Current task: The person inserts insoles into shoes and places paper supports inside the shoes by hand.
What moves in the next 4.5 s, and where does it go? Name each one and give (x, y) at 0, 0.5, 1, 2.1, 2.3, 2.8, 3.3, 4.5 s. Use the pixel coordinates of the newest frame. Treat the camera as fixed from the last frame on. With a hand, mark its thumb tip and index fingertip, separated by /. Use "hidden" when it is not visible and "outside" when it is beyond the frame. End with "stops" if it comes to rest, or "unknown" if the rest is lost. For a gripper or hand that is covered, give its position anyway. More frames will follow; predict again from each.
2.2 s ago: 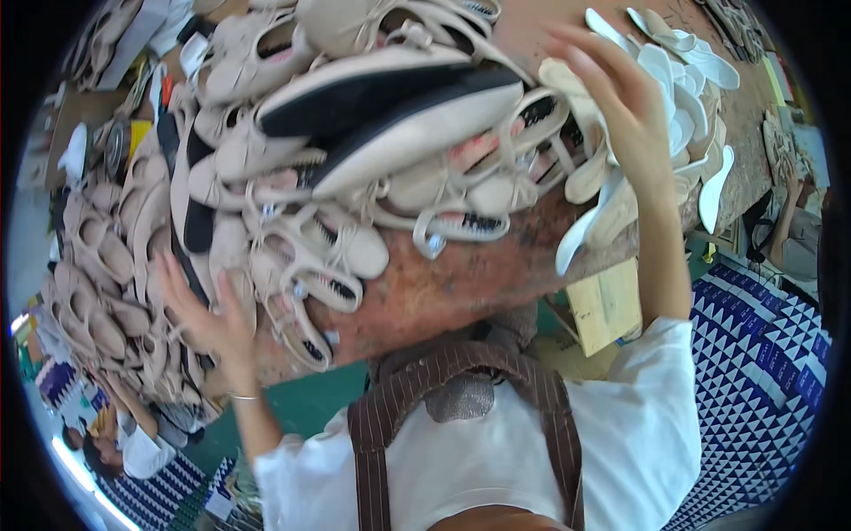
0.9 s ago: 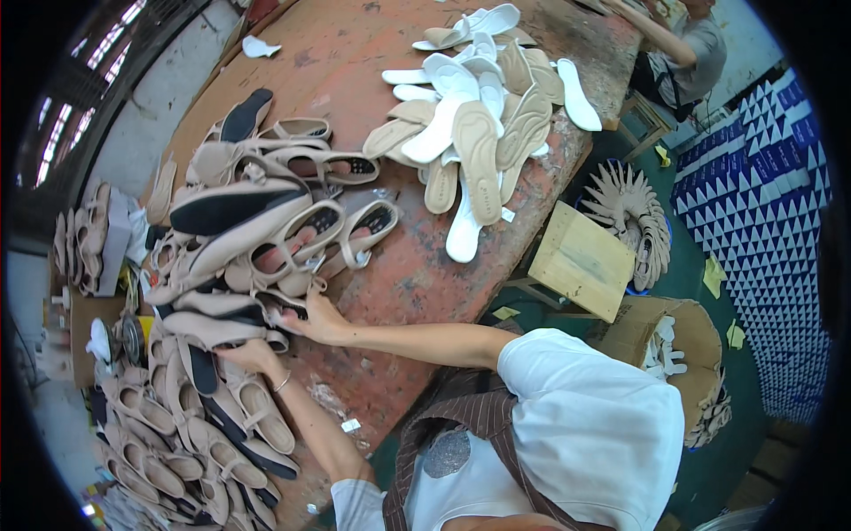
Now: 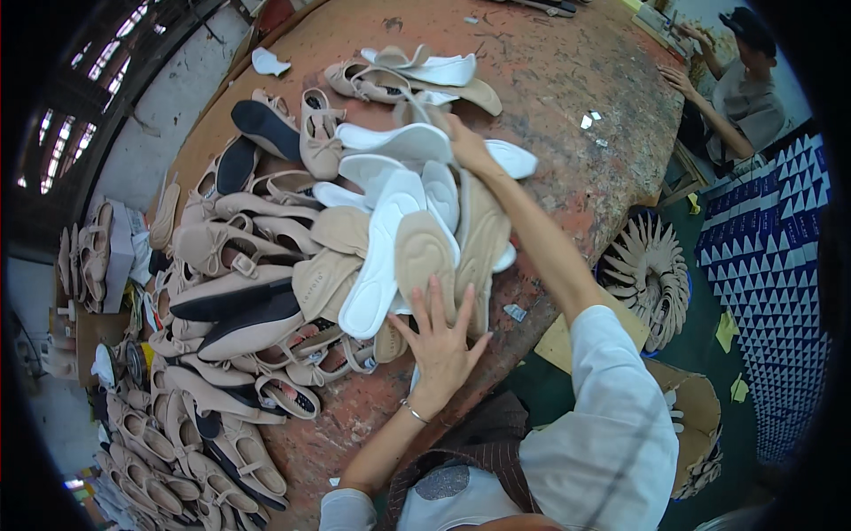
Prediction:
beige strap shoe with bow: hidden (231, 395) (231, 395) (224, 387) (236, 442) (377, 458) (372, 459) (379, 453)
beige and white insole: (425, 259) (425, 259) (460, 299) (419, 424) (414, 440) (409, 460) (403, 460) (374, 461)
pile of beige and white insoles: (412, 226) (401, 265) (390, 274) stops
left hand: (485, 338)/(471, 288) (464, 370)/(446, 335) (427, 397)/(406, 371) (260, 378)/(257, 381) (258, 434)/(258, 432) (386, 472)/(383, 466) (394, 473)/(385, 474) (346, 457)/(348, 458)
right hand: (432, 136)/(445, 117) (510, 178)/(517, 163) (479, 276)/(489, 259) (483, 355)/(449, 353) (457, 395)/(427, 369) (438, 418)/(420, 401) (418, 453)/(402, 452) (392, 461)/(377, 454)

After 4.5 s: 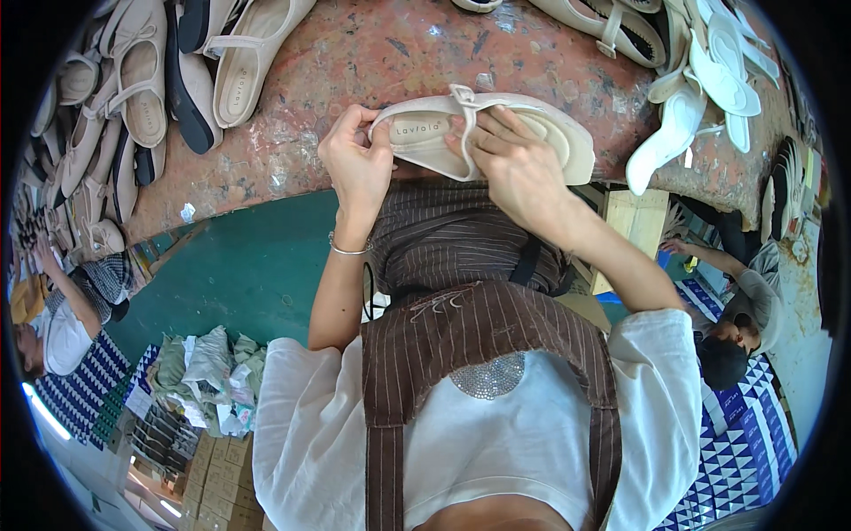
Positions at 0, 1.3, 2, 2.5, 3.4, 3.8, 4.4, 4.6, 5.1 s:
beige strap shoe with bow: (476, 135) (509, 82) (515, 72) (127, 49) (149, 95) stops
beige strap shoe with bow: outside outside outside outside (455, 135) (456, 134) (459, 139) (460, 136) (511, 96)
beige and white insole: (489, 137) (517, 97) (514, 85) hidden hidden hidden hidden hidden hidden
beige and white insole: hidden hidden hidden (727, 57) (570, 149) (477, 137) (479, 137) (473, 137) (521, 123)
left hand: (380, 120)/(381, 123) (509, 192)/(512, 156) (516, 180)/(515, 139) (163, 83)/(145, 88) (402, 164)/(384, 128) (401, 144)/(364, 122) (368, 129)/(367, 126) (367, 129)/(368, 130) (508, 207)/(499, 190)
right hand: (480, 159)/(462, 136) (516, 83)/(513, 70) (500, 92)/(492, 82) (736, 96)/(735, 72) (567, 166)/(552, 139) (456, 150)/(443, 143) (439, 166)/(400, 156) (476, 165)/(442, 139) (556, 114)/(555, 93)

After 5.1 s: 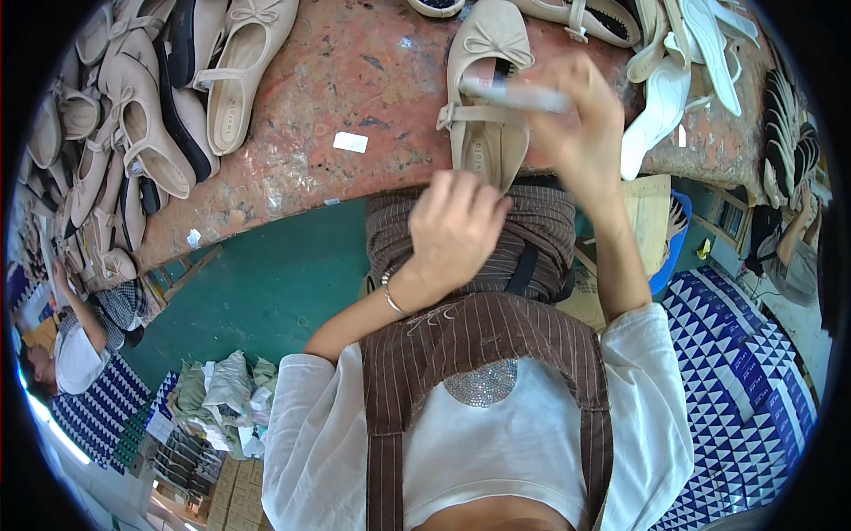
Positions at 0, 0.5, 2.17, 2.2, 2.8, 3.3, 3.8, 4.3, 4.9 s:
beige strap shoe with bow: (487, 96) (482, 87) (97, 93) stops
beige strap shoe with bow: outside outside outside outside (439, 112) (440, 120) (431, 118) (444, 126) (483, 99)
beige and white insole: (495, 119) (485, 94) hidden hidden hidden hidden hidden hidden hidden
beige and white insole: hidden hidden (713, 124) (710, 103) (610, 127) (486, 123) (443, 115) (451, 121) (494, 119)
left hand: (498, 207)/(487, 191) (493, 200)/(494, 162) outside outside (492, 187)/(401, 144) (367, 130)/(337, 112) (371, 127)/(348, 115) (345, 118)/(344, 116) (499, 211)/(485, 207)
right hand: (530, 106)/(525, 85) (489, 96)/(489, 64) (729, 122)/(726, 93) (729, 113)/(721, 82) (627, 114)/(590, 98) (469, 139)/(447, 126) (419, 130)/(406, 123) (426, 149)/(396, 128) (525, 102)/(527, 82)

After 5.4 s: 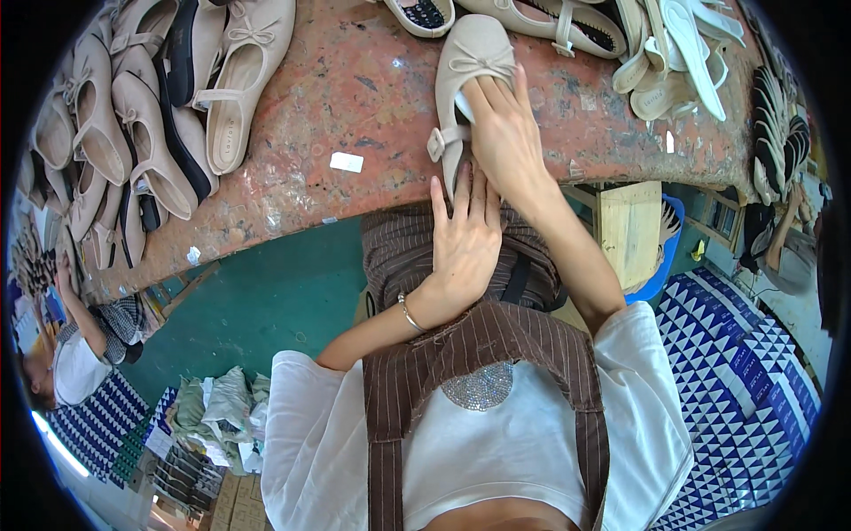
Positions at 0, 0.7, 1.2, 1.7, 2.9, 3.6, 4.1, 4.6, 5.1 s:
beige strap shoe with bow: (469, 106) (474, 100) (389, 103) (73, 105) stops
beige strap shoe with bow: outside outside outside outside outside (447, 135) (435, 140) (439, 144) (444, 151)
beige and white insole: hidden hidden hidden outside (738, 143) (611, 163) (508, 137) (443, 142) (448, 146)
left hand: (494, 223)/(485, 179) (487, 216)/(484, 184) (388, 196)/(373, 153) outside outside (397, 119)/(420, 95) (378, 167)/(335, 147) (377, 159)/(343, 143) (356, 147)/(349, 145)
right hand: (477, 114)/(469, 84) (473, 108)/(478, 82) (672, 48)/(671, 35) (633, 5)/(653, 1) (752, 155)/(752, 136) (636, 144)/(595, 101) (499, 156)/(475, 137) (426, 155)/(407, 145) (421, 177)/(382, 160)

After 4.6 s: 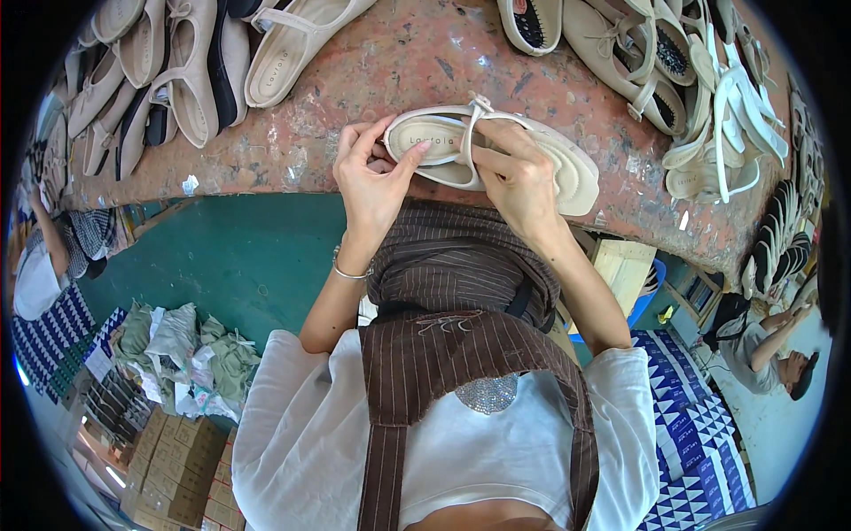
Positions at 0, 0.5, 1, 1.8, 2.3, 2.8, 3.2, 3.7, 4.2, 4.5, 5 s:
beige strap shoe with bow: (481, 150) (483, 157) (492, 148) (534, 131) (528, 131) (531, 129) (525, 121) hidden hidden hidden hidden
beige strap shoe with bow: hidden hidden hidden hidden hidden hidden hidden hidden hidden outside (529, 157)
beige and white insole: (499, 154) (501, 159) (512, 148) (540, 139) (535, 140) (541, 140) hidden hidden hidden hidden hidden
beige and white insole: (644, 38) (644, 38) (644, 38) (644, 38) (644, 38) (644, 38) (644, 38) outside (739, 114) (697, 208) (636, 217)
left hand: (426, 146)/(395, 117) (406, 126)/(400, 120) (406, 146)/(402, 149) (510, 228)/(518, 187) (503, 230)/(514, 193) (501, 231)/(512, 195) (503, 221)/(516, 182) unknown
right hand: (477, 160)/(464, 145) (463, 179)/(432, 149) (529, 165)/(511, 145) (533, 156)/(545, 117) (528, 141)/(535, 119) (525, 160)/(537, 117) (523, 119)/(526, 118) (632, 32)/(655, 21) (725, 163)/(737, 136) (685, 185)/(676, 171) (677, 194)/(633, 149)

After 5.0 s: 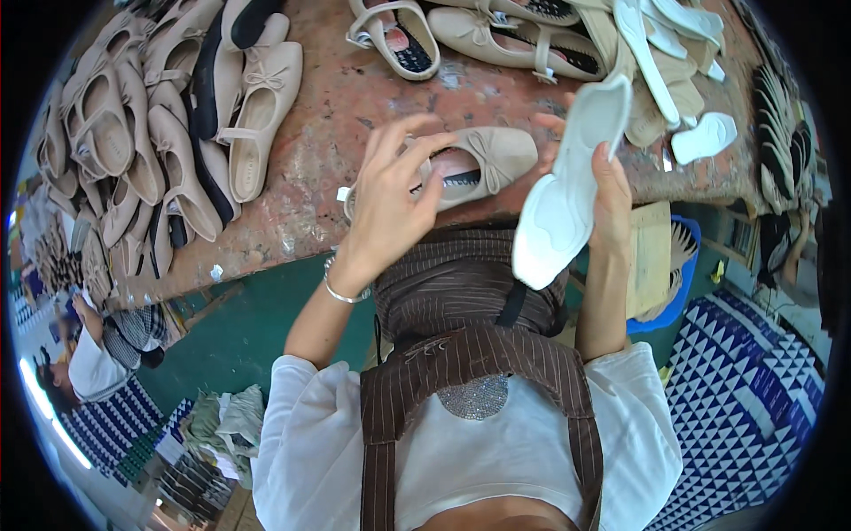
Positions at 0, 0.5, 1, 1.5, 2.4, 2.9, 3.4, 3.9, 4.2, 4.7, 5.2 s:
beige strap shoe with bow: (449, 170) (436, 179) (436, 177) (431, 175) (428, 178) (431, 182) (434, 174) (474, 170) (476, 165) (474, 159) (486, 139)
beige and white insole: (572, 179) (458, 250) (506, 188) (447, 174) (399, 171) (385, 181) (406, 179) (460, 157) (471, 147) (465, 154) (474, 182)
left hand: (431, 168)/(450, 137) (425, 217)/(447, 225) (353, 223)/(326, 208) (387, 199)/(356, 175) (373, 181)/(367, 177) (368, 177)/(365, 178) (363, 176)/(362, 177) (463, 168)/(433, 149) (456, 161)/(437, 164) (452, 169)/(423, 141) (504, 246)/(501, 201)
right hand: (608, 136)/(551, 116) (489, 254)/(459, 189) (526, 190)/(508, 174) (441, 186)/(426, 176) (425, 195)/(408, 180) (436, 202)/(398, 187) (445, 192)/(422, 176) (464, 189)/(540, 129) (473, 167)/(525, 119) (464, 146)/(527, 74) (491, 217)/(478, 194)

